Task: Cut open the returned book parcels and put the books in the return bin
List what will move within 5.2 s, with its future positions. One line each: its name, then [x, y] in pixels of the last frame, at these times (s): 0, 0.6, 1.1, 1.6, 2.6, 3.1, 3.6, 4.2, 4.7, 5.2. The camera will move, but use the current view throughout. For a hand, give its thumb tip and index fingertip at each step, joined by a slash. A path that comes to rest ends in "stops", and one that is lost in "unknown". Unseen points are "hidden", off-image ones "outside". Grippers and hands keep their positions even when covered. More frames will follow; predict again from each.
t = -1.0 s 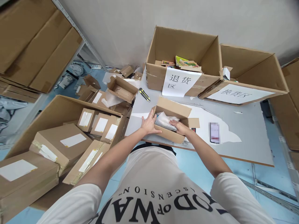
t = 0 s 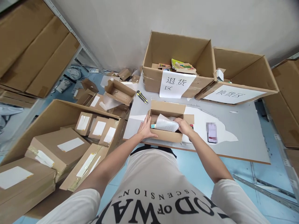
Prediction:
open cardboard box: [167, 123] [169, 128] [185, 132] stops
teal children's book: [164, 124] [179, 108] [168, 113] [179, 108] [177, 116] [185, 114] [190, 118] [185, 118] [189, 118] [183, 119]
white foam wrap sheet: [167, 124] [180, 111] [170, 114] [169, 109] [158, 113] [152, 107] [129, 103] [134, 105] stops
left hand: [158, 137]/[152, 116] [163, 122]/[155, 109] [165, 119]/[162, 114] [175, 130]/[173, 127] [166, 122]/[165, 112] [154, 108]/[152, 105] [132, 106]/[123, 104] [168, 121]/[169, 120] [177, 125]/[181, 128] [171, 125]/[171, 119]
right hand: [179, 126]/[173, 124] [192, 123]/[191, 120] [198, 129]/[206, 118] [166, 123]/[171, 111] [182, 121]/[193, 110] [192, 120]/[191, 114] [196, 124]/[195, 118] [196, 126]/[194, 118] [183, 119]/[177, 116] [191, 122]/[189, 117]

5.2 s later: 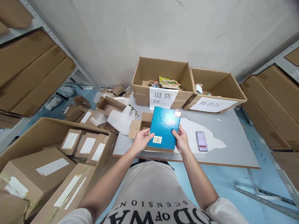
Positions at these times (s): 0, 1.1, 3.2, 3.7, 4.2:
open cardboard box: [150, 132] [150, 132] [155, 132] [147, 129] [111, 96]
left hand: [155, 135]/[156, 129] [164, 137]/[162, 124] [131, 123]/[136, 125] unknown
right hand: [173, 131]/[173, 126] [159, 144]/[162, 129] unknown

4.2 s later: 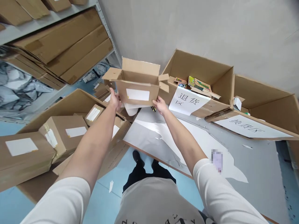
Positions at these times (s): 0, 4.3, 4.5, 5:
taped cardboard parcel: [65, 165] [162, 136] [176, 138] [178, 139]
left hand: [109, 88]/[126, 92] [133, 132]/[141, 121] [148, 131]/[154, 123] [158, 132]/[160, 124]
right hand: [154, 96]/[154, 95] [186, 148]/[186, 135] [196, 153]/[196, 141] [193, 153]/[195, 144]

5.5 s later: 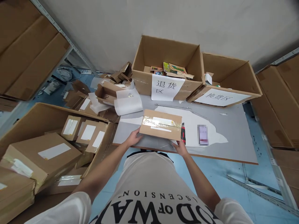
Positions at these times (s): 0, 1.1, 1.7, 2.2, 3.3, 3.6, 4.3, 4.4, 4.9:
taped cardboard parcel: [161, 125] [160, 120] [160, 120] [160, 119] [159, 125] [160, 124] [159, 129] [158, 127] [157, 121]
left hand: [143, 136]/[144, 128] [144, 120]/[144, 116] [143, 133]/[141, 123] [145, 129]/[143, 121] [146, 118]/[145, 116] [140, 134]/[140, 125] [143, 121]/[143, 120] [144, 119]/[144, 118] [143, 122]/[144, 116]
right hand: [173, 143]/[174, 134] [176, 124]/[174, 122] [172, 140]/[179, 129] [173, 134]/[175, 126] [178, 120]/[176, 124] [175, 141]/[179, 129] [176, 126]/[176, 130] [176, 124]/[175, 129] [173, 120]/[171, 121]

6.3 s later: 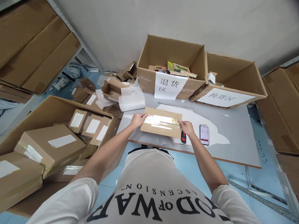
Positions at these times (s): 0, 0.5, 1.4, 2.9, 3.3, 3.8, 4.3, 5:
red and black utility knife: [184, 136] [184, 136] [170, 105] [186, 121] [192, 126] [195, 130] [192, 133] [190, 143]
left hand: [147, 115]/[146, 119] [149, 120]/[148, 115] [152, 133]/[154, 125] [151, 133]/[154, 125] [152, 133]/[154, 126] [157, 135]/[156, 122] [160, 134]/[158, 117] [160, 134]/[157, 117]
right hand: [179, 120]/[181, 128] [184, 120]/[182, 123] [176, 115]/[173, 105] [201, 127]/[185, 123] [210, 133]/[194, 127] [197, 137]/[196, 131] [191, 138]/[191, 132] [192, 147]/[189, 140]

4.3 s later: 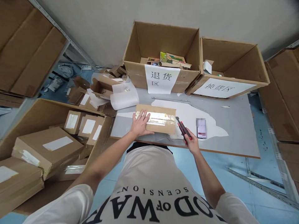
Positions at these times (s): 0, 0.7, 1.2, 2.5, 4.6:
red and black utility knife: [184, 130] [183, 140] [192, 143] [180, 102] [181, 131]
left hand: [154, 132]/[150, 114] [153, 131]/[150, 114] [153, 133]/[150, 115] [136, 120]/[138, 119] [145, 100]/[146, 100]
right hand: [185, 134]/[186, 127] [186, 143]/[184, 136] [194, 147]/[192, 140] [180, 101]/[180, 103] [182, 131]/[180, 130]

